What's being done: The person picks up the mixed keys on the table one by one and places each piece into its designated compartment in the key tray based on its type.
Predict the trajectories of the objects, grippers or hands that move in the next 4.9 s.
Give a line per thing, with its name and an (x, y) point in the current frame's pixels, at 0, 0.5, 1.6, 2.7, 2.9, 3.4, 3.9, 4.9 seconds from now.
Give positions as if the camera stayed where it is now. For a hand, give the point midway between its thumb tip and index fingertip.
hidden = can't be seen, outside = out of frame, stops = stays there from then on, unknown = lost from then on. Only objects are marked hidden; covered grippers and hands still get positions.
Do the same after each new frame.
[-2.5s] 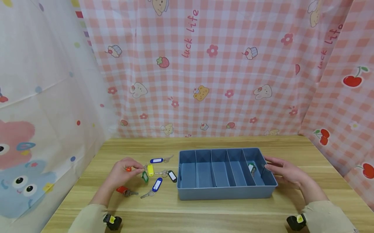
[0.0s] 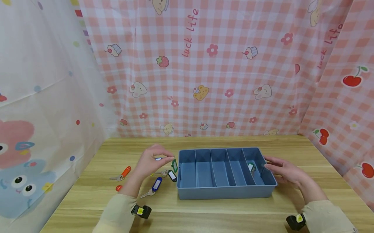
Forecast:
key with green tag: (175, 166) (185, 164) (212, 165) (236, 169) (240, 170) (252, 173) (259, 172) (261, 169)
left hand: (174, 156) (184, 153) (212, 156) (235, 158) (239, 159) (250, 162) (257, 161) (259, 159)

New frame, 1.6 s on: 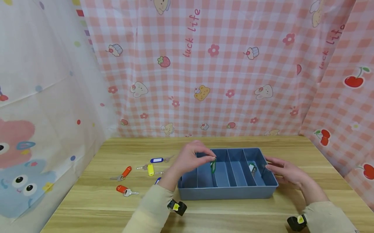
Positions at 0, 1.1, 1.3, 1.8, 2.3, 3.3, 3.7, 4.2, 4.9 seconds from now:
key with green tag: (213, 166) (237, 170) (241, 170) (253, 173) (259, 173) (261, 170) (261, 170) (261, 171) (260, 182)
left hand: (213, 156) (236, 159) (240, 160) (251, 162) (259, 162) (260, 160) (259, 161) (259, 160) (259, 156)

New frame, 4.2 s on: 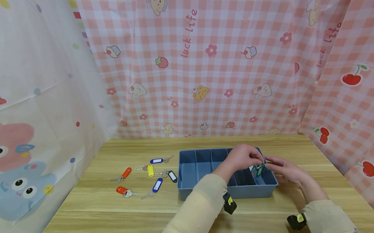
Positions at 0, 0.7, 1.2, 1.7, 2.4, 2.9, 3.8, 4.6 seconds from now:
key with green tag: (260, 170) (259, 181) stops
left hand: (258, 160) (258, 155) (258, 157) (256, 162) (245, 165) (232, 164) (197, 158) (170, 162)

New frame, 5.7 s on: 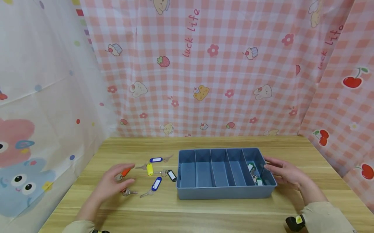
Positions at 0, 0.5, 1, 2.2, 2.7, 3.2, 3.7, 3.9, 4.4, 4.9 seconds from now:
key with red tag: (126, 192) (126, 192) (126, 192) (126, 191) (127, 191) (130, 188) (130, 187) (130, 186) (131, 183) (138, 181)
left hand: (136, 170) (132, 180) (129, 186) (128, 188) (128, 188) (127, 185) (128, 181) (129, 180) (130, 176) (138, 172)

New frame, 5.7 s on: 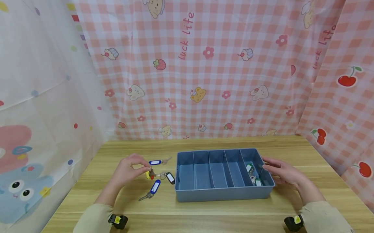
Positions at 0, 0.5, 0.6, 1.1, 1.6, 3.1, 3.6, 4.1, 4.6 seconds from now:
key with red tag: (152, 174) (160, 169) (163, 168) (173, 164) (187, 164) (225, 162) (232, 161) stops
left hand: (152, 166) (161, 160) (162, 159) (173, 155) (187, 155) (225, 151) (233, 151) stops

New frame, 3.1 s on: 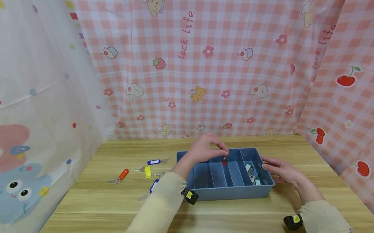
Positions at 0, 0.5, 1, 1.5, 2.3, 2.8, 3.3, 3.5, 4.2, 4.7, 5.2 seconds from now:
key with red tag: (224, 161) (232, 160) (234, 160) (234, 161) (234, 171) stops
left hand: (225, 151) (233, 150) (235, 150) (235, 152) (235, 149) (238, 148) (235, 151) (231, 152) (215, 155) (202, 158) (185, 160)

